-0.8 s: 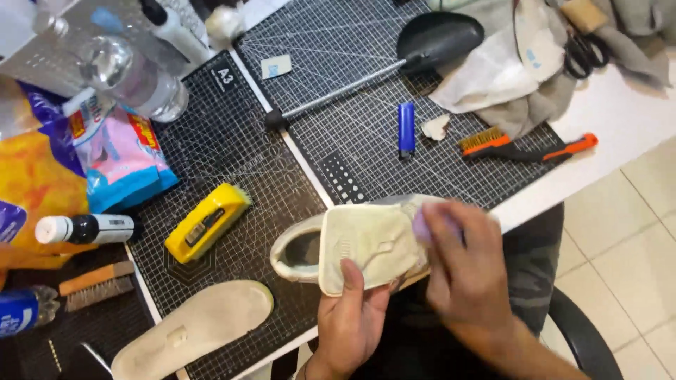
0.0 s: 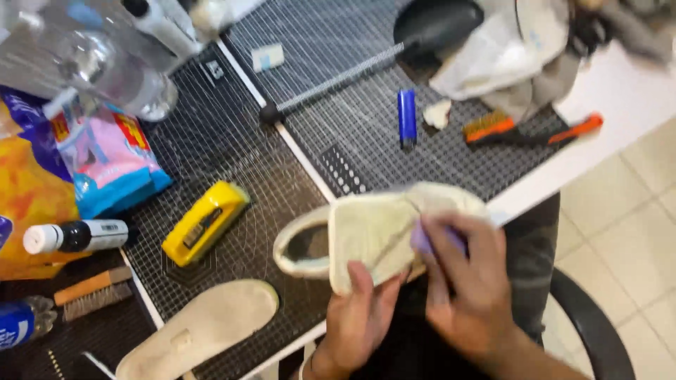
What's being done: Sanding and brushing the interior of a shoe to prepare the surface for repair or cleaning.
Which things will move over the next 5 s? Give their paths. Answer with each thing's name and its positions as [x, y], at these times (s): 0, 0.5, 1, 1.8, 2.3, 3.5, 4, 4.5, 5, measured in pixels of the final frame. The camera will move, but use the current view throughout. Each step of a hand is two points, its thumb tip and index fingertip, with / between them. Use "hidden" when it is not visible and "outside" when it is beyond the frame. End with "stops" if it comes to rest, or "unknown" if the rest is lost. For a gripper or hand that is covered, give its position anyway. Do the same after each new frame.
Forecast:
cream sneaker: [382, 232] [384, 230] [378, 226] [373, 220] [377, 221] [367, 291] [377, 276] [371, 283] [362, 311]
small purple scrubbing block: [435, 236] [437, 238] [416, 250] [401, 264] [396, 285] [450, 267] [382, 343] [382, 363] [456, 222]
left hand: [352, 263]/[384, 227] [360, 268]/[406, 231] [349, 273]/[410, 237] [349, 281]/[386, 234] [364, 279]/[410, 240] [334, 292]/[372, 220] [312, 325]/[358, 261] [308, 320]/[347, 246] [322, 348]/[352, 235]
right hand: [428, 263]/[424, 235] [430, 267]/[431, 237] [412, 267]/[414, 242] [404, 276]/[404, 246] [397, 284]/[403, 256] [428, 293]/[431, 232] [375, 304]/[387, 327] [330, 324]/[371, 310] [440, 254]/[455, 200]

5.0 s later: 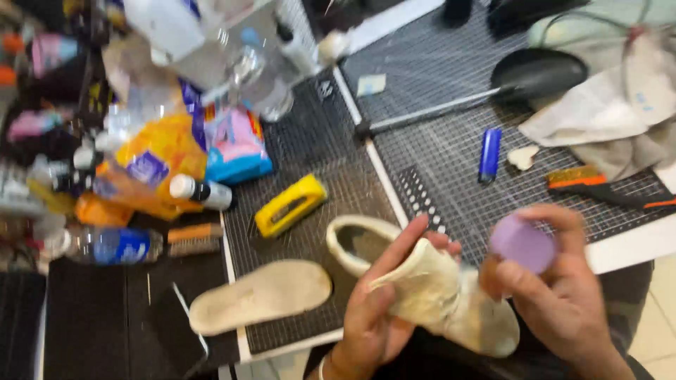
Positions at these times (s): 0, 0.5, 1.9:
cream sneaker: [425, 283] [368, 284] [363, 263]
small purple scrubbing block: [522, 244] hidden [400, 285]
left hand: [390, 294]/[426, 227] [334, 240]/[394, 202] [336, 231]/[403, 211]
right hand: [501, 269]/[525, 225] [371, 288]/[378, 279] [374, 293]/[383, 291]

